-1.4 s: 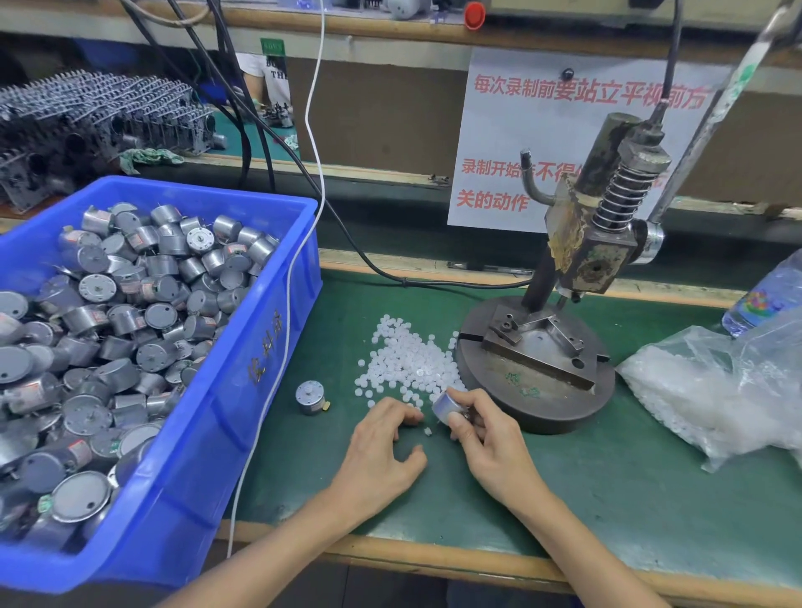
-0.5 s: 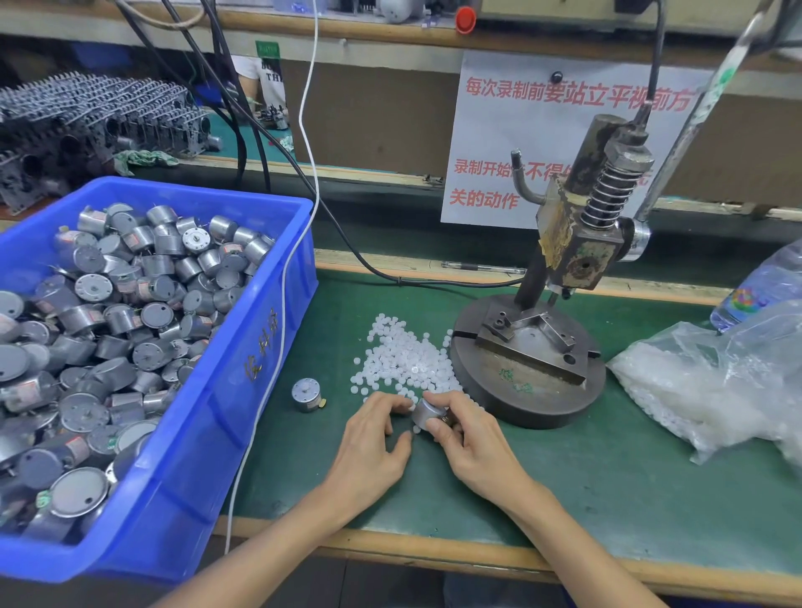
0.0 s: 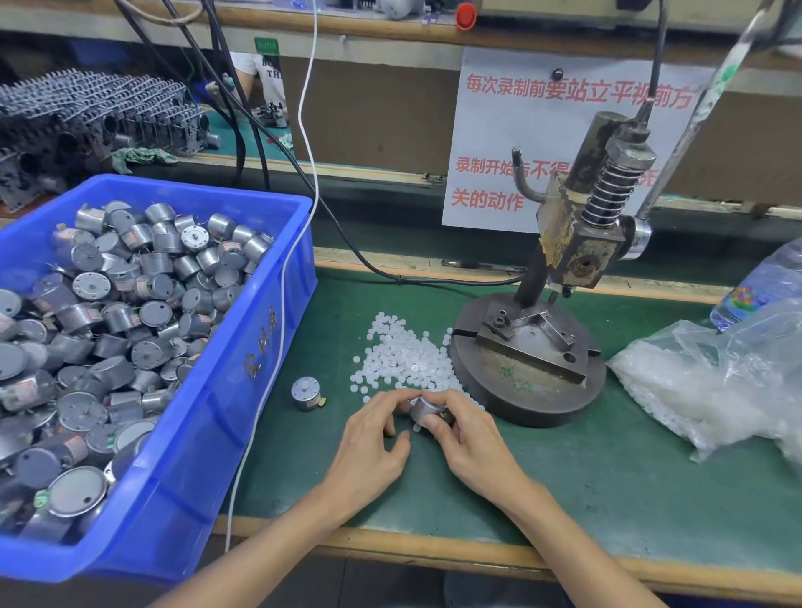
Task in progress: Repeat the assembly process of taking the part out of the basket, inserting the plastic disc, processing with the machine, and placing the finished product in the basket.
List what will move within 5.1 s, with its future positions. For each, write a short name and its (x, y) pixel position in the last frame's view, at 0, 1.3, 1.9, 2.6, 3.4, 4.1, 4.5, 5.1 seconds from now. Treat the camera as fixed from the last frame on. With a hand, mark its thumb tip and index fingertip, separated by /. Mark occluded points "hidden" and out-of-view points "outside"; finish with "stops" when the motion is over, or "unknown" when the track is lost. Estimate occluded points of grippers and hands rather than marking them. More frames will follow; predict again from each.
small round metal motor: (424, 410) (421, 410) (419, 412) (426, 414) (444, 394) (543, 326) stops
metal press lever with green tape: (700, 113) (700, 113) (700, 113) (700, 113) (700, 113) (700, 113) (700, 113) outside
left hand: (404, 432)/(423, 391) (405, 416)/(424, 394) (409, 410)/(419, 404) (386, 411)/(404, 401) (441, 421)/(433, 380) (552, 331)/(542, 308) stops
right hand: (430, 414)/(423, 402) (424, 424)/(414, 403) (424, 425)/(411, 405) (426, 416)/(420, 406) (452, 383)/(445, 395) (581, 365)/(564, 354) (754, 113)/(760, 84) outside

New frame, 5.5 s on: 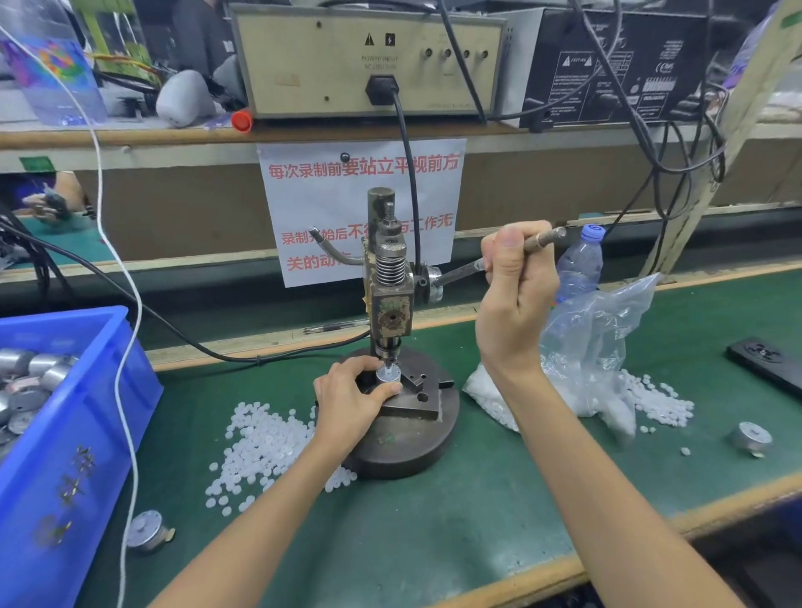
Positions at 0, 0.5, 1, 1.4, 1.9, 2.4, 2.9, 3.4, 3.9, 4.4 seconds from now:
small round metal motor: (388, 374) (389, 373) (405, 389) (599, 510) outside outside hidden hidden hidden hidden
metal press lever with green tape: (499, 258) (449, 181) stops
left hand: (400, 377)/(385, 361) (399, 375)/(383, 358) (416, 390)/(400, 378) (583, 524)/(602, 502) outside outside (678, 539)/(683, 529) (330, 392)/(337, 381) outside outside
right hand: (512, 226)/(501, 245) (454, 159)/(444, 151) (434, 368)/(426, 358) (566, 501)/(569, 488) outside outside (669, 525)/(674, 530) (324, 376)/(327, 382) outside (13, 391)/(9, 369)

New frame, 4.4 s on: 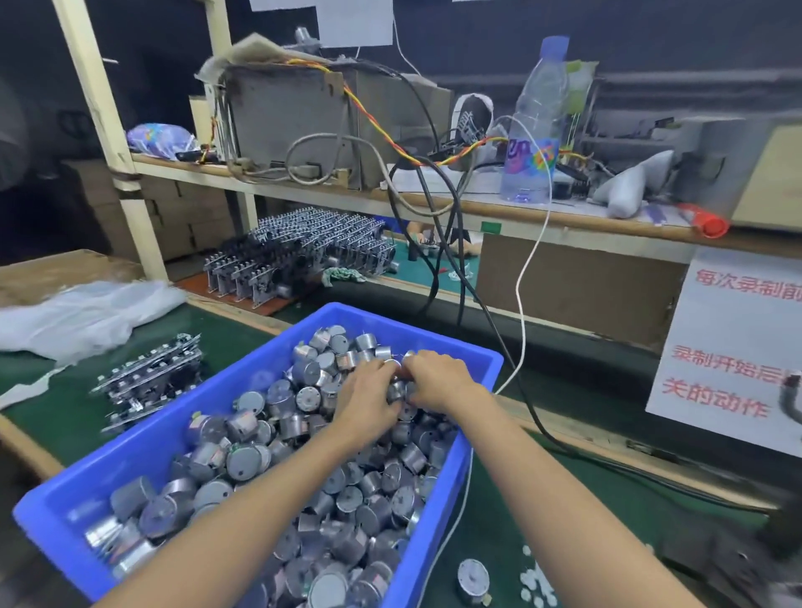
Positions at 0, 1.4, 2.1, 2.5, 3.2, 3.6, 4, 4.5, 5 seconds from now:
small round metal motor: (399, 371) (648, 600) outside outside outside outside outside outside outside
left hand: (396, 395)/(399, 373) outside/(663, 579) outside outside outside outside outside outside outside
right hand: (412, 388)/(411, 368) (659, 598)/(651, 584) outside outside outside outside outside outside outside

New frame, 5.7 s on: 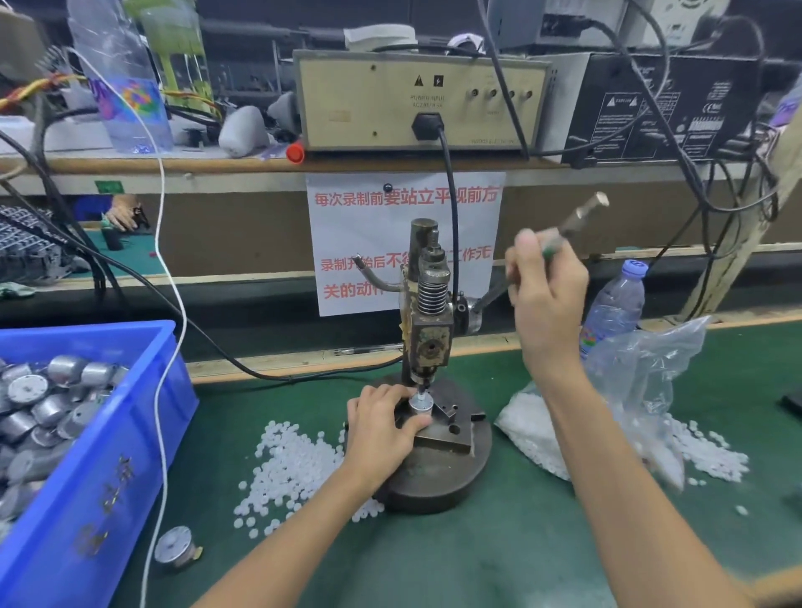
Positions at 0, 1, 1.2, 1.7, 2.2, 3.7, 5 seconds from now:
small round metal motor: (421, 404) (427, 416) (490, 474) outside outside hidden hidden
metal press lever with green tape: (539, 253) (490, 216) stops
left hand: (429, 407)/(414, 385) (436, 428)/(423, 405) (496, 494)/(494, 468) outside outside outside (251, 423)/(246, 398)
right hand: (522, 231)/(517, 263) (483, 399)/(480, 393) (486, 471)/(484, 463) outside outside (20, 404)/(45, 411) (246, 399)/(257, 398)

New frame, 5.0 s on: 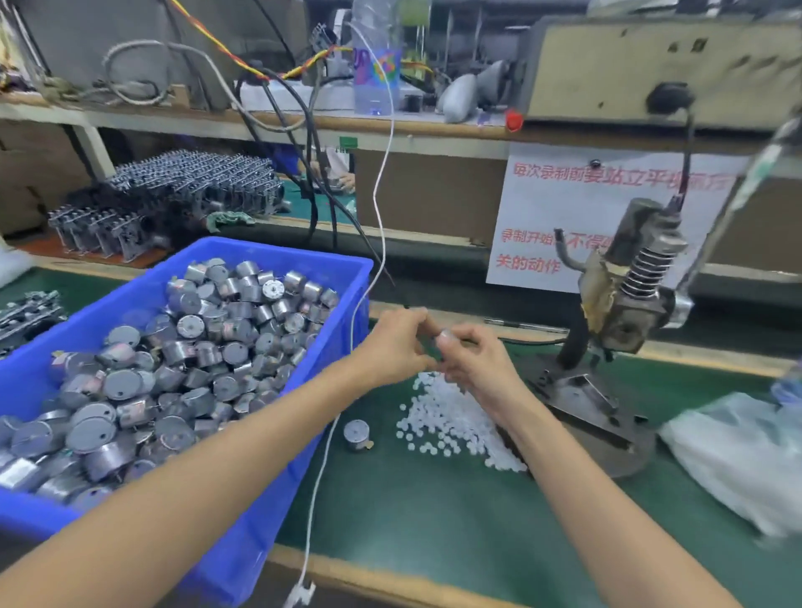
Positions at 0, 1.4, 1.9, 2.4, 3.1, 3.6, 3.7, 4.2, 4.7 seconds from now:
small round metal motor: (432, 343) (478, 455) (466, 457) (471, 458) (584, 399) (583, 390) stops
metal press lever with green tape: (742, 207) (742, 207) (742, 207) (742, 207) (742, 207) (742, 207) (742, 207) outside (778, 203)
left hand: (437, 359)/(434, 337) (446, 455)/(460, 441) (452, 464)/(465, 445) (455, 475)/(475, 432) (583, 405)/(575, 382) (583, 396)/(583, 373) stops
right hand: (435, 338)/(444, 339) (476, 458)/(475, 444) (470, 468)/(463, 446) (469, 462)/(464, 447) (598, 406)/(596, 404) (742, 283)/(726, 269) (756, 209)/(756, 189) outside (771, 188)/(752, 187)

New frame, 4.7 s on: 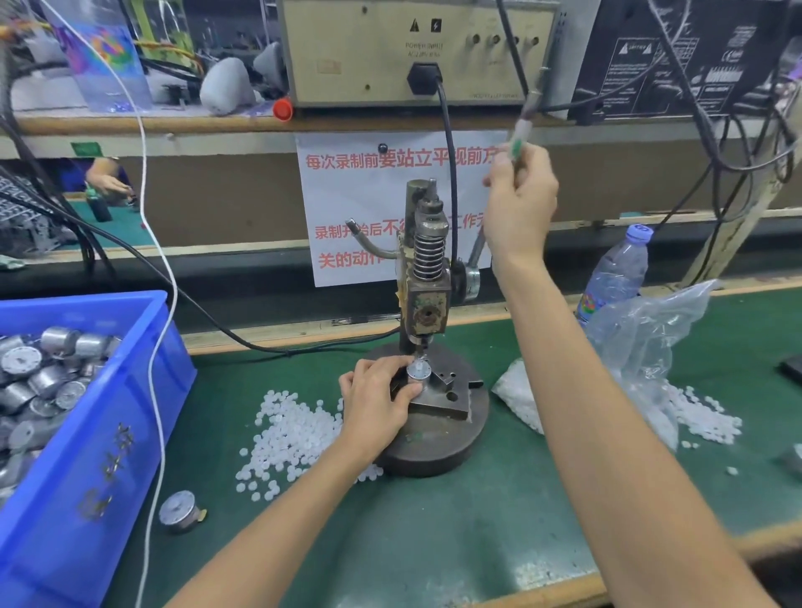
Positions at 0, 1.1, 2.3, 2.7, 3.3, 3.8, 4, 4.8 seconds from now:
small round metal motor: (419, 371) outside hidden hidden hidden hidden hidden hidden
small round metal motor: hidden hidden hidden hidden hidden (27, 355) (26, 356) (170, 314)
metal press lever with green tape: (510, 169) (483, 191) stops
left hand: (418, 376)/(413, 352) outside/(699, 597) (607, 548)/(622, 556) (367, 438)/(382, 428) outside/(7, 360) (30, 370)/(22, 335) (15, 372)/(19, 335) (174, 324)/(154, 311)
right hand: (504, 156)/(491, 157) outside/(673, 593) (725, 501)/(726, 537) (398, 399)/(402, 427) (51, 361)/(58, 363) (35, 374)/(35, 357) (47, 357)/(37, 347) (160, 292)/(157, 311)

